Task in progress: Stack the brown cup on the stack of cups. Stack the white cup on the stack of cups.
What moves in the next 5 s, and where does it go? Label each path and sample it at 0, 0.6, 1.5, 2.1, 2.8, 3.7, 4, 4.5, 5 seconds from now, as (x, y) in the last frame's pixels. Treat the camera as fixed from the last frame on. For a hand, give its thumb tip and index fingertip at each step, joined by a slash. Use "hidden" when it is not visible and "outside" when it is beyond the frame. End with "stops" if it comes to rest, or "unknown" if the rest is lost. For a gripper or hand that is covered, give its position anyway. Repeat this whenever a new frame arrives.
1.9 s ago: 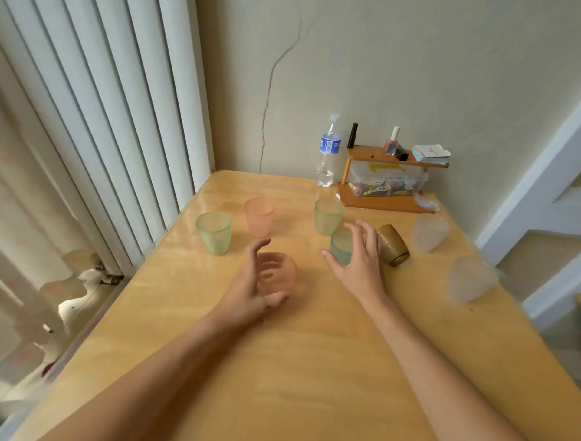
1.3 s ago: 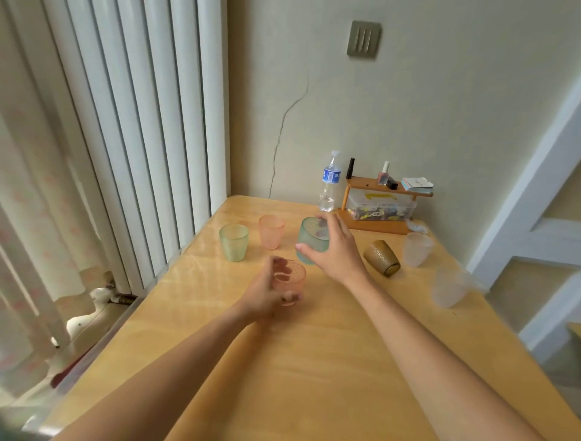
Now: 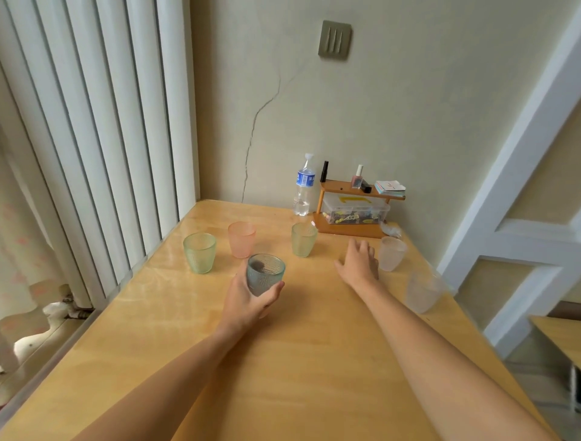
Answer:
pink translucent cup: (264, 305) (258, 311) (256, 315) (257, 312) (315, 311) (320, 312) (319, 312) (320, 314) (303, 309)
blue translucent cup: (265, 275) (259, 278) (251, 285) (253, 285) (315, 284) (321, 285) (321, 285) (318, 288) (300, 283)
brown cup: hidden (349, 261) (259, 254) (259, 262) (318, 264) (323, 264) (323, 266) (319, 276) (300, 270)
frosted clear cup: (424, 291) (424, 291) (424, 291) (424, 291) hidden (375, 239) (337, 235) (326, 251) (304, 246)
left hand: (281, 283)/(267, 266) (275, 291)/(263, 270) (279, 298)/(263, 265) (269, 295)/(261, 253) (334, 289)/(315, 258) (339, 295)/(322, 257) (337, 297)/(320, 260) (340, 298)/(318, 255) (322, 291)/(299, 252)
right hand: (338, 261)/(350, 247) (341, 275)/(367, 256) (249, 272)/(270, 239) (246, 275)/(267, 244) (393, 275)/(412, 264) (360, 245)/(383, 220) (324, 239)/(341, 208) (313, 266)/(329, 228) (289, 263)/(310, 218)

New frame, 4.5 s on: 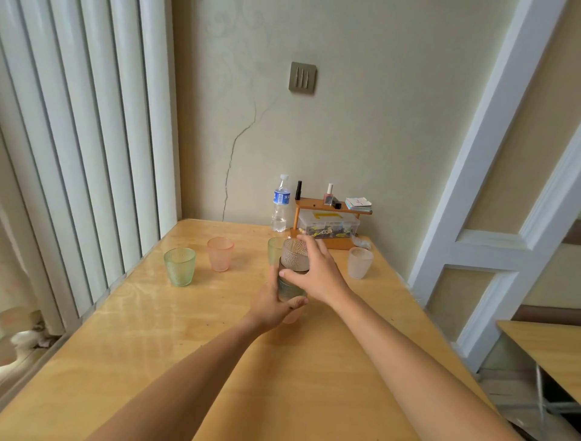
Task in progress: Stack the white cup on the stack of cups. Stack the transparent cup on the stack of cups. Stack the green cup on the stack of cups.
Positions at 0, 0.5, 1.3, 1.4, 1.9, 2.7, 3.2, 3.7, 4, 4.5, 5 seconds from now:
pink translucent cup: (291, 316) (276, 312) (283, 304) (282, 302) (281, 305) (279, 308) (277, 313) (260, 311) (254, 306) stops
blue translucent cup: (290, 292) (273, 288) hidden hidden hidden (278, 286) (278, 292) (255, 289) stops
brown cup: (290, 281) (273, 276) (285, 266) (283, 266) (282, 270) (280, 275) (278, 280) (256, 279) (260, 274) (265, 272) (265, 272)
frosted clear cup: (294, 257) (274, 253) (290, 244) (288, 243) (286, 246) (281, 254) (280, 260) (260, 259) (259, 256) stops
frosted clear cup: (360, 263) (360, 263) (360, 263) (357, 255) (354, 257) (289, 220) (283, 240) (263, 238) (265, 237) stops
green translucent cup: (180, 266) (180, 266) (180, 266) (180, 266) (180, 266) (180, 266) (180, 266) (180, 266) (180, 266) (189, 258) (200, 249)
left hand: (309, 300)/(290, 262) (293, 294)/(272, 260) (301, 263)/(284, 244) (299, 263)/(283, 244) (297, 267)/(280, 251) (297, 276)/(279, 254) (296, 299)/(276, 264) (275, 298)/(257, 268) (233, 293)/(247, 261) (196, 264)/(180, 241) (211, 252)/(203, 234)
right hand: (283, 271)/(297, 237) (261, 268)/(280, 229) (342, 259)/(354, 246) (347, 260)/(362, 247) (344, 263)/(366, 251) (277, 224)/(292, 203) (263, 262)/(291, 221) (245, 260)/(271, 232) (249, 257)/(277, 234) (251, 258)/(278, 238) (251, 259)/(279, 239)

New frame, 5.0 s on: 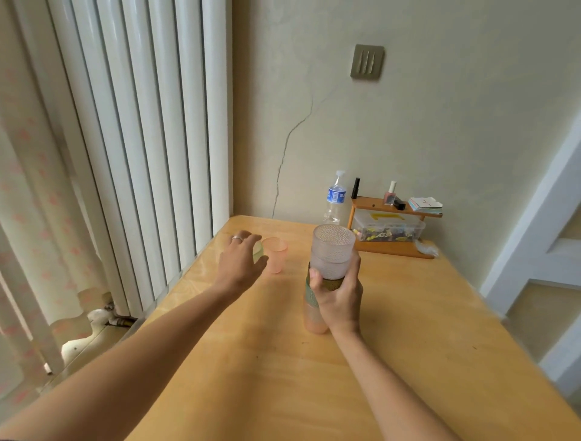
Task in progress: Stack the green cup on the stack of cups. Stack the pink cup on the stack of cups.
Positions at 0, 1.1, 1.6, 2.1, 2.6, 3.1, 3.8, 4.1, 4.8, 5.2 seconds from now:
frosted clear cup: (333, 245) (340, 261) (332, 254) (332, 252) (332, 253) (331, 253) (331, 258) stops
green translucent cup: (255, 251) (344, 233) (334, 228) (334, 227) (334, 227) (333, 227) (335, 235) (336, 233) (339, 236) (334, 234)
pink translucent cup: (275, 256) (275, 256) (276, 254) (277, 253) (283, 227) (313, 177) (340, 209) (340, 207) (342, 207) (336, 205)
left hand: (266, 255)/(258, 235) (354, 235)/(355, 208) (293, 204)/(300, 197) (289, 257)/(260, 232) (293, 222)/(273, 210) (324, 170)/(303, 151) (355, 249)/(333, 187) (356, 242)/(333, 185) (357, 252)/(330, 182) (352, 249)/(320, 183)
right hand: (313, 269)/(342, 246) (312, 265)/(349, 233) (311, 251)/(347, 229) (312, 254)/(347, 231) (310, 258)/(341, 242) (307, 263)/(340, 248) (305, 270)/(337, 248) (309, 267)/(336, 252) (309, 270)/(335, 252) (306, 269)/(329, 252)

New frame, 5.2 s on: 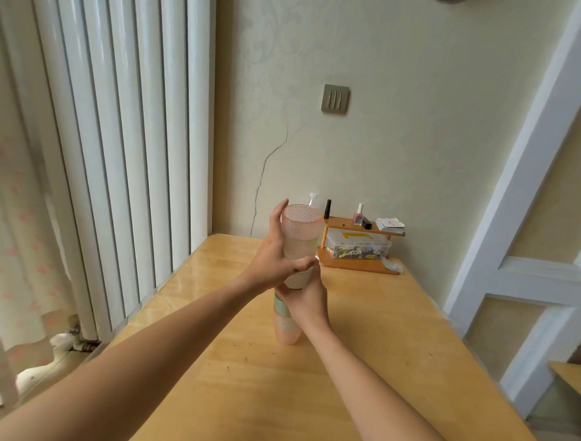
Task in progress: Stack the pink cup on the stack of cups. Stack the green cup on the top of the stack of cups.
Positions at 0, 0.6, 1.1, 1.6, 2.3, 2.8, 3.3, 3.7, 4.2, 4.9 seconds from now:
pink translucent cup: (288, 333) (291, 328) (292, 324) (292, 327) (290, 333) (286, 334) (232, 316) (230, 316) (251, 313) (277, 286)
blue translucent cup: (282, 308) (299, 309) (299, 308) (299, 310) (296, 312) (290, 307) (236, 290) (234, 291) (253, 289) (279, 268)
brown cup: hidden (303, 299) hidden hidden (296, 292) (291, 294) (238, 279) (234, 278) (254, 277) (281, 256)
frosted clear cup: (296, 282) (297, 280) (298, 281) (298, 282) (298, 280) (293, 279) (240, 264) (236, 264) (256, 264) (283, 244)
frosted clear cup: (299, 272) (300, 265) (299, 267) (300, 267) (301, 265) (295, 264) (243, 250) (238, 249) (258, 250) (284, 231)
green translucent cup: (300, 248) (304, 248) (303, 251) (303, 250) (303, 248) (297, 248) (245, 234) (240, 233) (259, 235) (287, 217)
pink translucent cup: (302, 223) (307, 226) (306, 228) (307, 227) (307, 225) (298, 229) (247, 217) (242, 215) (262, 215) (289, 202)
green translucent cup: hidden hidden hidden (323, 255) (325, 183) (300, 204) (252, 193) (246, 193) (264, 194) (291, 182)
left hand: (316, 262)/(288, 202) (315, 276)/(298, 247) (312, 280)/(295, 250) (312, 282)/(295, 255) (315, 298)/(296, 259) (302, 317)/(290, 272) (252, 299)/(239, 257) (248, 303)/(235, 259) (265, 306)/(254, 259) (285, 288)/(277, 251)
right hand: (276, 281)/(297, 265) (332, 291)/(333, 285) (301, 272)/(318, 262) (312, 257)/(319, 248) (317, 178)/(333, 165) (291, 216)/(307, 192) (237, 202)/(255, 181) (226, 204)/(250, 181) (243, 219)/(263, 197) (275, 212)/(289, 197)

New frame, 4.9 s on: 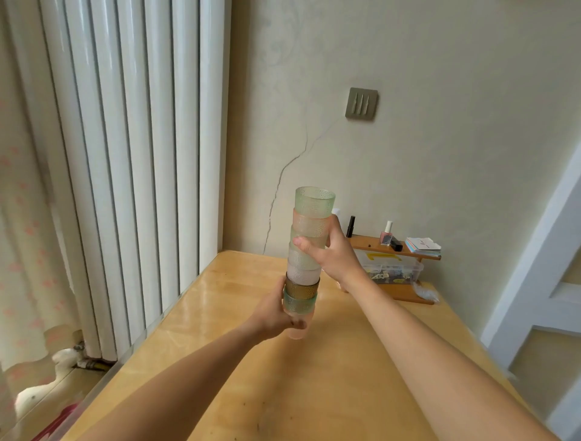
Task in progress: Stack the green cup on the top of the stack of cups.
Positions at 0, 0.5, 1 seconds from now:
left hand: (304, 327)/(295, 280) (300, 325)/(291, 284) (301, 335)/(286, 293)
right hand: (295, 240)/(312, 220) (292, 252)/(311, 227) (290, 267)/(310, 243)

